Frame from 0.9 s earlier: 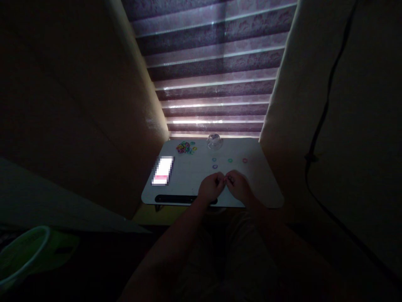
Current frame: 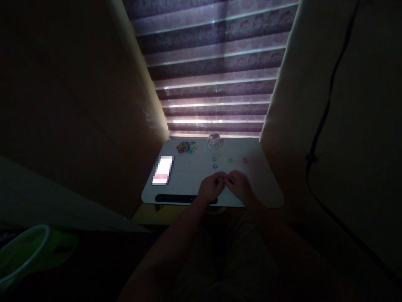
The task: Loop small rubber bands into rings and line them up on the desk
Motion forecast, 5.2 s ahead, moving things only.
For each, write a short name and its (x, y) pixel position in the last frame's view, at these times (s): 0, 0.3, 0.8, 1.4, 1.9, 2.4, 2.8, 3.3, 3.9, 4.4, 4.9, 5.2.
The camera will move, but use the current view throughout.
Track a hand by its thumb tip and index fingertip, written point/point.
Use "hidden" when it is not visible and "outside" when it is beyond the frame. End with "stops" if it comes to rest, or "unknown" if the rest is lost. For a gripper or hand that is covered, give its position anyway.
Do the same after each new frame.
left hand: (224, 180)/(226, 178) (224, 180)/(226, 177) (223, 179)/(223, 179) (224, 180)/(222, 180) (224, 179)/(222, 180) (225, 179)/(226, 179) (224, 178)/(223, 181) (223, 178)/(222, 180) (225, 179)/(221, 181) (225, 180)/(220, 182) stops

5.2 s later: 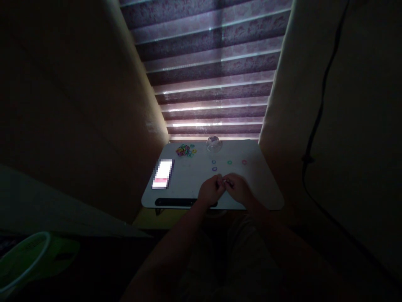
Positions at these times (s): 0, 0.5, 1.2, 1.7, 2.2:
left hand: (224, 183)/(220, 186) (223, 184)/(220, 186) (224, 184)/(220, 186) (224, 182)/(221, 183) (224, 184)/(225, 180)

